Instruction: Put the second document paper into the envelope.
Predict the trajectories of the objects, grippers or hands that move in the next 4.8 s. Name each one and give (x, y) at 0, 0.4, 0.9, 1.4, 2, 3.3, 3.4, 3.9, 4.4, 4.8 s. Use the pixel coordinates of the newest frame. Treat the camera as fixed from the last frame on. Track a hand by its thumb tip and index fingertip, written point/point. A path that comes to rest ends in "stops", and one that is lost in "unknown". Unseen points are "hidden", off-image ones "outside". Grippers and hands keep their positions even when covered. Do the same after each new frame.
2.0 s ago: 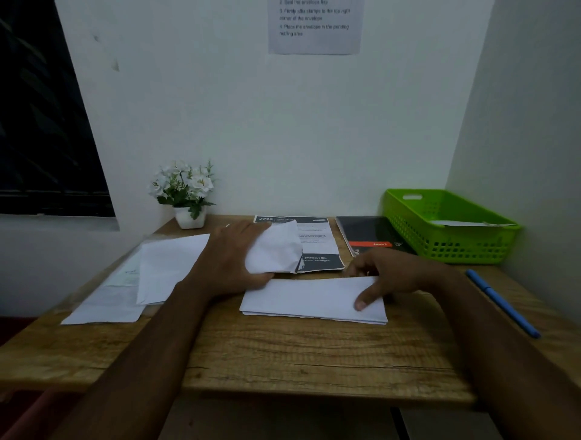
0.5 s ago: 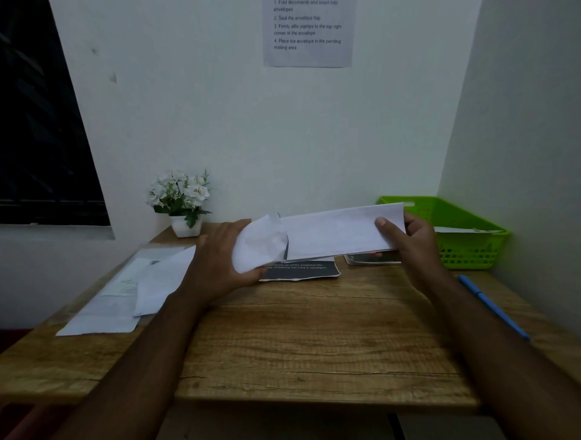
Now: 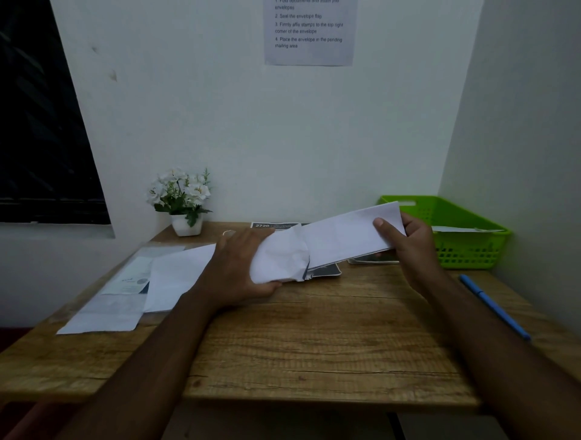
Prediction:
white envelope: (227, 269) (228, 267) (225, 266) (227, 267) (236, 270) (279, 227) (287, 213) (299, 222) (303, 261) (303, 277)
folded white document: (343, 237) (326, 251) (324, 245) (323, 248) (323, 255) hidden hidden hidden hidden hidden
left hand: (280, 283)/(275, 231) (281, 282)/(276, 230) (279, 277)/(270, 227) (282, 279)/(273, 228) (291, 287)/(285, 233) (289, 262)/(280, 222) (290, 258)/(280, 222) (278, 246)/(269, 214) (246, 260)/(265, 243) (240, 260)/(263, 253)
right hand: (376, 220)/(377, 215) (347, 238)/(344, 231) (360, 234)/(356, 239) (343, 243)/(344, 247) (327, 260)/(326, 257) (332, 251)/(331, 236) (337, 244)/(337, 230) (296, 287)/(277, 259) (371, 228)/(368, 216) (368, 240)/(359, 250)

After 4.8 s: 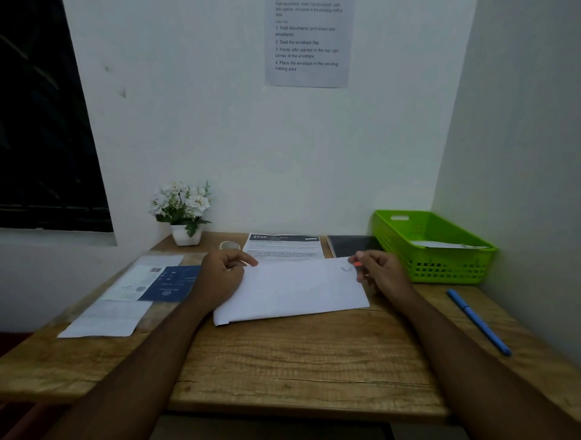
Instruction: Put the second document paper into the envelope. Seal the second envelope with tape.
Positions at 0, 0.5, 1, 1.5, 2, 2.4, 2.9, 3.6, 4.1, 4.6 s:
white envelope: (293, 289) (297, 309) (299, 314) (289, 308) stops
small tape roll: (230, 247) (230, 247) (230, 247) (231, 249) (236, 251) (262, 239) (280, 248) (278, 255) stops
left hand: (234, 270)/(256, 265) (240, 280)/(264, 283) (242, 283)/(261, 289) (229, 244)/(234, 240) (236, 255)/(232, 242) (267, 248)/(263, 226) (285, 263)/(282, 238) (278, 264)/(281, 246) (278, 257)/(281, 246) (280, 267)/(285, 248)
right hand: (358, 254)/(349, 263) (363, 256)/(358, 279) (348, 269)/(353, 292) (350, 263)/(353, 285) (345, 258)/(345, 279) (298, 239)/(295, 239) (277, 265)/(284, 231) (285, 256)/(284, 250) (290, 245)/(290, 247) (292, 241)/(291, 244)

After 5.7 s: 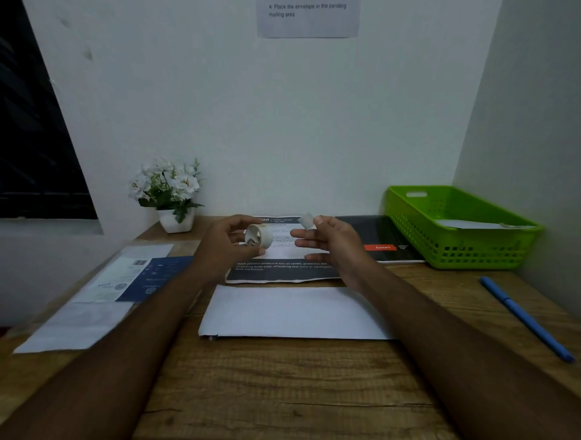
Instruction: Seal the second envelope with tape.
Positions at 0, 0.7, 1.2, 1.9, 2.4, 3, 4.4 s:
white envelope: (296, 312) (296, 312) (296, 312) (296, 312) (312, 318) (323, 322) (285, 294)
small tape roll: (259, 237) (224, 235) stops
small piece of tape: (307, 221) (286, 231) (288, 233) (290, 239) (386, 264) (393, 269) (332, 249)
left hand: (265, 254)/(262, 224) (224, 238)/(220, 225) (232, 233)/(230, 209) (290, 246)/(290, 246) (346, 306)/(353, 286) (391, 302)/(388, 285) (319, 238)/(325, 224)
right hand: (317, 215)/(309, 220) (295, 230)/(292, 232) (292, 242)/(290, 231) (297, 234)/(295, 234) (387, 260)/(385, 256) (396, 265)/(393, 263) (335, 241)/(338, 240)

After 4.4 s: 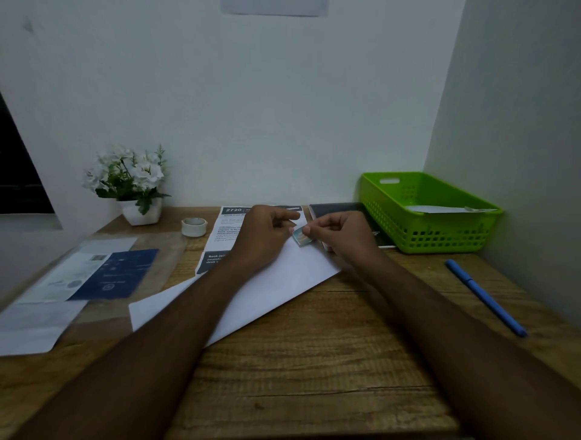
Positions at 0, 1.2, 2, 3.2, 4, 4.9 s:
left hand: (289, 226)/(295, 212) (302, 230)/(300, 214) (292, 228)/(298, 214) (287, 233)/(297, 216) (290, 233)/(306, 205) (287, 228)/(311, 208)
right hand: (305, 229)/(307, 228) (298, 231)/(314, 225) (296, 233)/(303, 233) (298, 247)/(299, 233) (301, 237)/(304, 239) (305, 232)/(301, 241)

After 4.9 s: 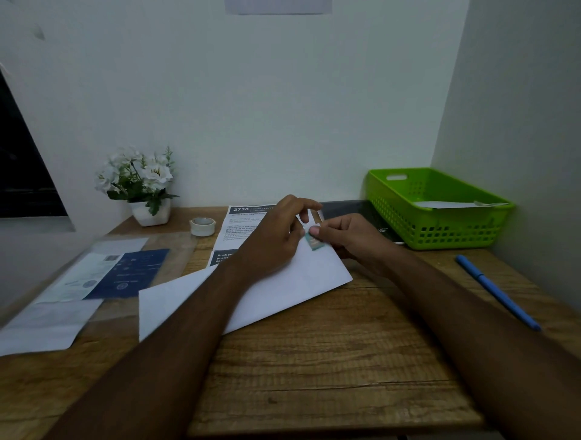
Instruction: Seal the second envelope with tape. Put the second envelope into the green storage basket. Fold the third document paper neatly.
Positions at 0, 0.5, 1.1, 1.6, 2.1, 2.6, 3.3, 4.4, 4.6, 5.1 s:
white envelope: (257, 279) (289, 209) (448, 152) (464, 204) (450, 201) stops
small piece of tape: (314, 239) (356, 197) (510, 182) (508, 205) hidden hidden hidden hidden hidden hidden
printed document with dark bands: (247, 231) (247, 231) (247, 231) (247, 231) (247, 231) (247, 231) (257, 311) (281, 302) (285, 299) (286, 293)
left hand: (295, 225)/(319, 205) (319, 214)/(314, 207) (454, 208)/(435, 199) (489, 242)/(470, 206) (457, 246)/(438, 212) (329, 257)/(327, 244) (277, 373)/(282, 334) (239, 265)/(229, 250) (237, 271)/(228, 251) (238, 270)/(223, 233)
right hand: (312, 230)/(309, 238) (360, 189)/(359, 191) (525, 176)/(512, 177) (521, 202)/(513, 205) (506, 192)/(500, 203) (340, 239)/(338, 234) (318, 353)/(300, 323) (303, 251)/(307, 238) (305, 254)/(307, 230) (308, 253)/(303, 222)

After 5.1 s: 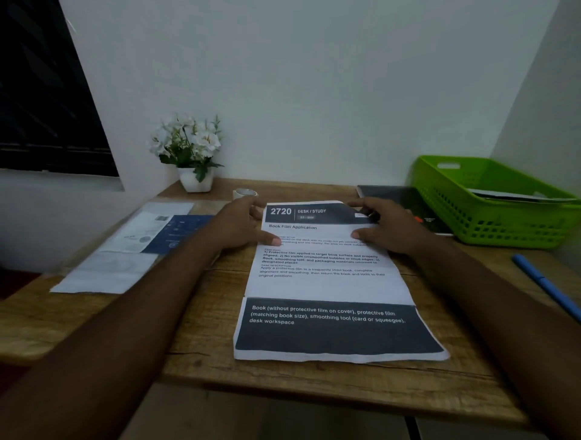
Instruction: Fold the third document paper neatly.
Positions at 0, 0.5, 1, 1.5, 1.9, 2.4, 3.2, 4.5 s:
printed document with dark bands: (329, 270) (322, 269) (321, 274) (322, 281) (319, 285) (317, 292) (316, 294) (315, 264)
left hand: (282, 243)/(268, 206) (271, 232)/(270, 197) (262, 228)/(265, 223) (259, 227)/(270, 230) (288, 245)/(279, 231) (292, 255)/(282, 229) (288, 260)/(280, 231) (297, 258)/(293, 236)
right hand: (351, 234)/(348, 203) (349, 233)/(351, 215) (358, 236)/(351, 228) (386, 238)/(349, 242) (359, 212)/(346, 238) (329, 258)/(326, 236) (357, 265)/(346, 238) (317, 257)/(316, 240)

